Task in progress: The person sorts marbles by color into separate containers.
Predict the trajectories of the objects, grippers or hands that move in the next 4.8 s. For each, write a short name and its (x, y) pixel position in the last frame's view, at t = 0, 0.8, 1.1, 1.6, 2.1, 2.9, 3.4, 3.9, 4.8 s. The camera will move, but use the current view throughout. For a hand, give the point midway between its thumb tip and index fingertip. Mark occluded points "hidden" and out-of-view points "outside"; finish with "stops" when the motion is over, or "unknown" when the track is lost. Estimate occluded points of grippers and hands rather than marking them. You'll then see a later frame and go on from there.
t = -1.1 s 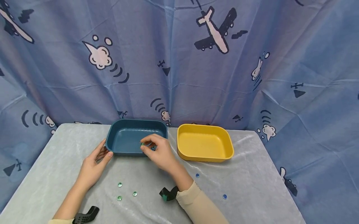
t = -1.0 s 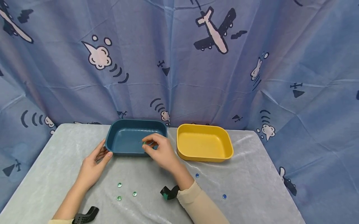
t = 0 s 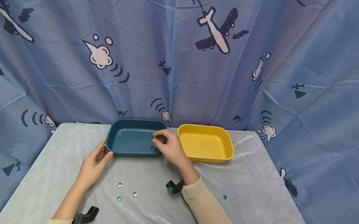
right hand: (159, 138) (160, 137) (158, 138) (155, 140) (151, 142) (136, 155) (129, 162) (126, 168) (123, 176)

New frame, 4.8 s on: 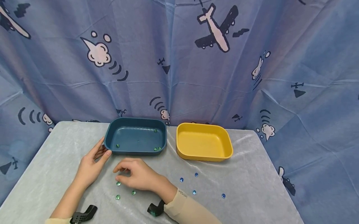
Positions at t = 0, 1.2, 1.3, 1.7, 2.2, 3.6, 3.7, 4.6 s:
green glass marble: (118, 183) (118, 183) (118, 183) (118, 183) (117, 183) (114, 180) (114, 178) (124, 161)
right hand: (122, 175) (122, 183) (122, 183) (123, 185) (123, 184) (121, 181) (121, 179) (130, 163)

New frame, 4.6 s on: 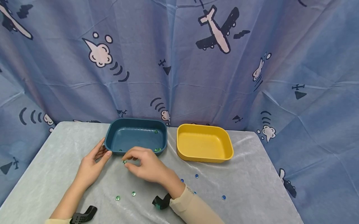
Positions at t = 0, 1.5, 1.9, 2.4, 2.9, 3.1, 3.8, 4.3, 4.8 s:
green glass marble: (125, 162) (155, 137) (157, 136) hidden hidden hidden hidden hidden hidden
right hand: (130, 163) (160, 137) (162, 137) (163, 136) (164, 136) (164, 136) (158, 139) (154, 142) (140, 154)

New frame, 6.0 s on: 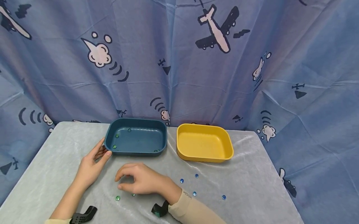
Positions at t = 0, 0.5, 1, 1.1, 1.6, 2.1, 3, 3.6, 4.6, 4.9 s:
green glass marble: (118, 198) (118, 198) (118, 198) (118, 198) (117, 198) (117, 198) (116, 190) (121, 174) (137, 153) (144, 146)
right hand: (123, 184) (122, 194) (122, 196) (122, 197) (122, 198) (122, 199) (121, 191) (126, 175) (141, 154) (148, 147)

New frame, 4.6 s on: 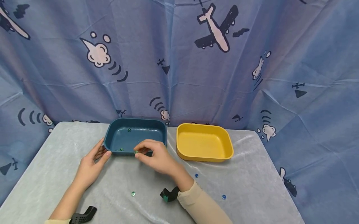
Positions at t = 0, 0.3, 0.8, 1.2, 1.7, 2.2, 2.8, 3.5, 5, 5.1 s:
green glass marble: (136, 152) (143, 146) (153, 138) (156, 137) hidden hidden hidden hidden hidden hidden
right hand: (141, 154) (148, 147) (157, 139) (160, 138) (163, 136) (162, 137) (153, 148) (139, 172) (138, 194) (138, 194)

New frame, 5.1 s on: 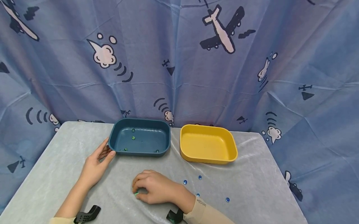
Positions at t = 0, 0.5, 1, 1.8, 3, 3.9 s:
green glass marble: (136, 194) (136, 193) (135, 193) (131, 186) (140, 152) (152, 141)
right hand: (141, 194) (141, 194) (141, 194) (137, 187) (144, 152) (156, 141)

